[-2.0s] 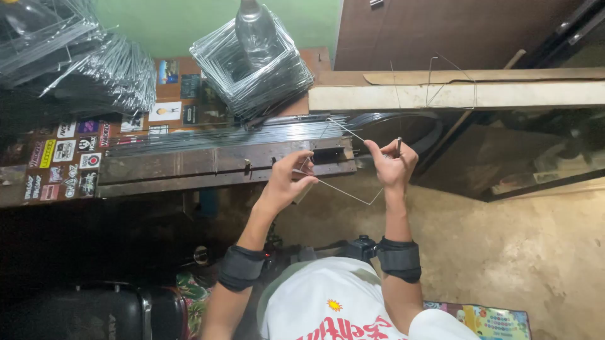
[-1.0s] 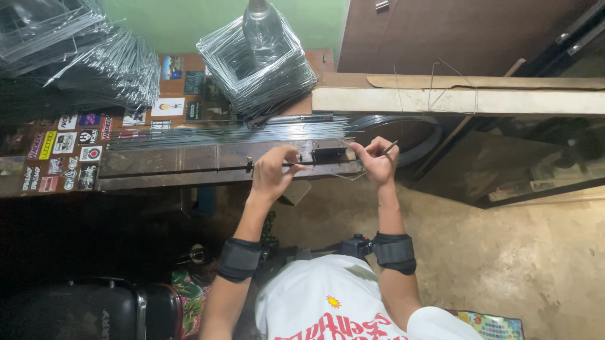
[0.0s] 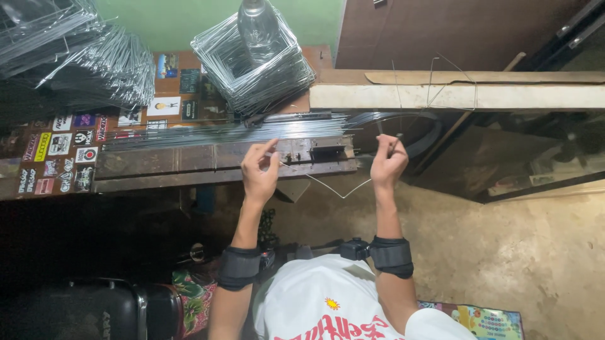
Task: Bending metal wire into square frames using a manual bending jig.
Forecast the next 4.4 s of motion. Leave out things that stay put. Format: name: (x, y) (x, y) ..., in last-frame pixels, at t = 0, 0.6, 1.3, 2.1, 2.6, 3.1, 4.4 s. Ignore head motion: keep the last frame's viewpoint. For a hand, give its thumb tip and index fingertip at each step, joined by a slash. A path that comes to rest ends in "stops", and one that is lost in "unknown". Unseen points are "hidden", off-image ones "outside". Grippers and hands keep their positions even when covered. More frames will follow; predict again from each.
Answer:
square wire frame: (326, 156) (324, 153) (318, 155) (318, 156) (314, 162) (311, 162) (309, 163)
metal rod bending tool: (384, 138) (375, 144) (369, 148) (368, 156) (358, 161) stops
left hand: (276, 153)/(276, 139) (280, 154)/(281, 142) (274, 154)/(274, 143) (273, 156)/(276, 148) (274, 162)/(281, 151) (266, 154)/(268, 143) (267, 154)/(265, 148)
right hand: (386, 135)/(380, 137) (361, 142)/(358, 139) (356, 146)/(352, 141) (355, 147)/(354, 138) (342, 154)/(338, 143) (341, 154)/(340, 144) (340, 160)/(336, 145)

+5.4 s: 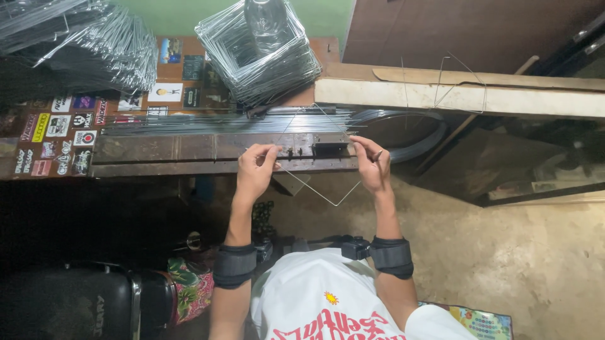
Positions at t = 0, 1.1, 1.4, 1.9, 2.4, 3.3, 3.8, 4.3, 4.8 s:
square wire frame: (320, 155) (317, 167) (323, 167) (311, 156) (309, 151) (292, 116) (275, 72) outside (260, 43)
metal rod bending tool: (372, 158) (349, 163) (340, 161) (359, 163) (364, 161) (355, 158) (345, 108) (330, 32) (326, 58)
left hand: (275, 148)/(279, 147) (297, 140)/(304, 134) (305, 154)/(322, 148) (280, 129)/(282, 122) (272, 129)/(274, 126) (242, 121)/(253, 116) (226, 86)/(237, 79) (221, 26)/(219, 19) (228, 57)/(220, 77)
right hand: (356, 144)/(352, 136) (334, 160)/(323, 149) (328, 159)/(318, 153) (341, 154)/(334, 139) (346, 151)/(344, 138) (336, 151)/(334, 136) (331, 101)/(326, 111) (313, 7)/(311, 22) (308, 38)/(308, 52)

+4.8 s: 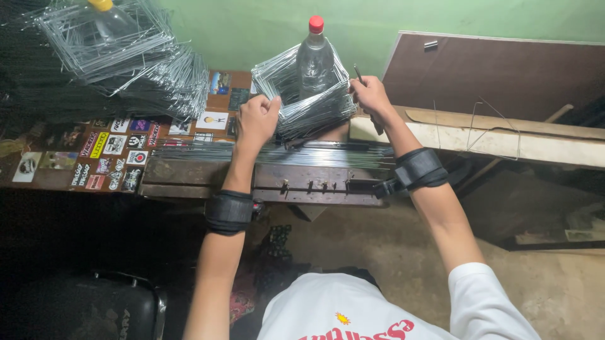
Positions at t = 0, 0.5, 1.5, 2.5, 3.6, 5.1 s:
metal rod bending tool: (368, 99) (358, 134) (369, 150) (385, 150) (407, 189) (412, 198)
single length of steel wire: hidden hidden hidden hidden (373, 192) (390, 199)
left hand: (278, 98)/(269, 114) (280, 139)/(279, 138) (283, 143)/(277, 145) (291, 145)/(287, 143) (318, 187)/(313, 187) (326, 189)/(303, 176)
right hand: (352, 81)/(351, 93) (353, 139)/(350, 138) (346, 153)/(351, 147) (375, 142)/(374, 134) (394, 189)/(398, 189) (399, 195)/(405, 191)

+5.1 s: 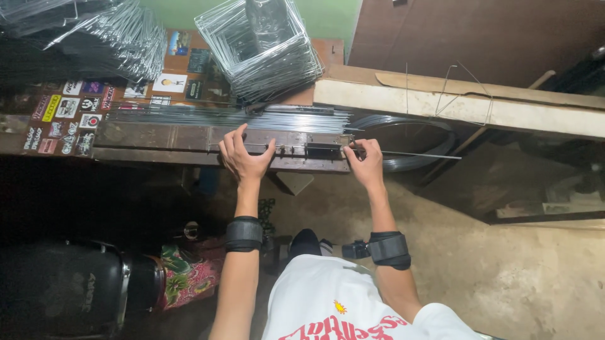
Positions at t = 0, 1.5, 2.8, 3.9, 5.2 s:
metal rod bending tool: (358, 150) (379, 152) (378, 126) (360, 108) (349, 110)
left hand: (271, 140)/(246, 126) (269, 139)/(244, 126) (269, 140)/(253, 136) stops
right hand: (345, 147)/(352, 144) (377, 159)/(373, 146) (352, 144)/(367, 137) (344, 141)/(356, 125) (344, 142)/(349, 125)

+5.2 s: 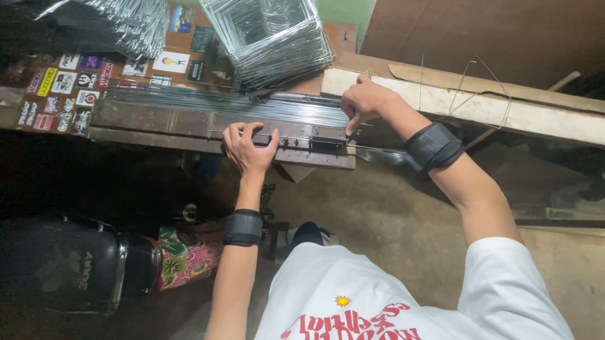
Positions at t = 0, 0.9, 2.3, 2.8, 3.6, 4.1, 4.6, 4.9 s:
metal rod bending tool: (357, 104) (355, 103) (366, 107) (372, 112) (384, 134) (385, 143) (385, 149) (383, 150)
right hand: (350, 137)/(357, 120) (349, 137)/(353, 118) (353, 138)/(359, 120) (354, 140)/(368, 124) (356, 143)/(371, 139) (356, 145)/(370, 144) (355, 147)/(369, 150) (354, 145)/(371, 151)

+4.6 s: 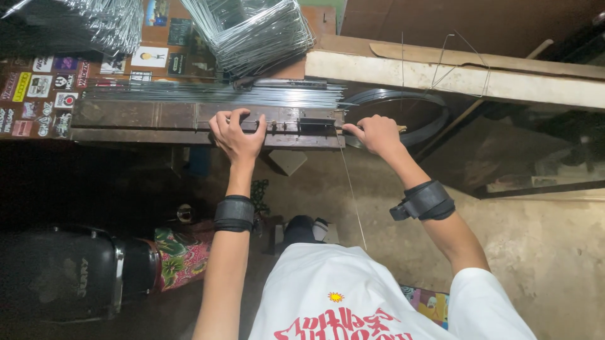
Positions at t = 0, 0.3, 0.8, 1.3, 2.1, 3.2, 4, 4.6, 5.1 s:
metal rod bending tool: (374, 127) (372, 129) (368, 134) (365, 136) (364, 137) (368, 138) (348, 165) (358, 157) (368, 128)
single length of steel wire: (331, 126) (329, 124) (326, 122) (324, 120) (325, 118) (324, 119) (327, 120) (335, 120) (318, 115)
left hand: (262, 117)/(247, 116) (260, 116)/(246, 114) (259, 115)/(244, 113) (258, 114)/(243, 110) (258, 113)/(243, 110) (258, 112)/(242, 110) (259, 113)/(243, 110) (264, 105)/(252, 112) (277, 112)/(270, 108)
right hand: (345, 128)/(359, 130) (344, 126)/(360, 131) (341, 127)/(359, 136) (340, 125)/(356, 137) (340, 125)/(354, 140) (343, 140)/(355, 140) (331, 167)/(338, 165) (342, 156)/(343, 151) (364, 128)/(361, 120)

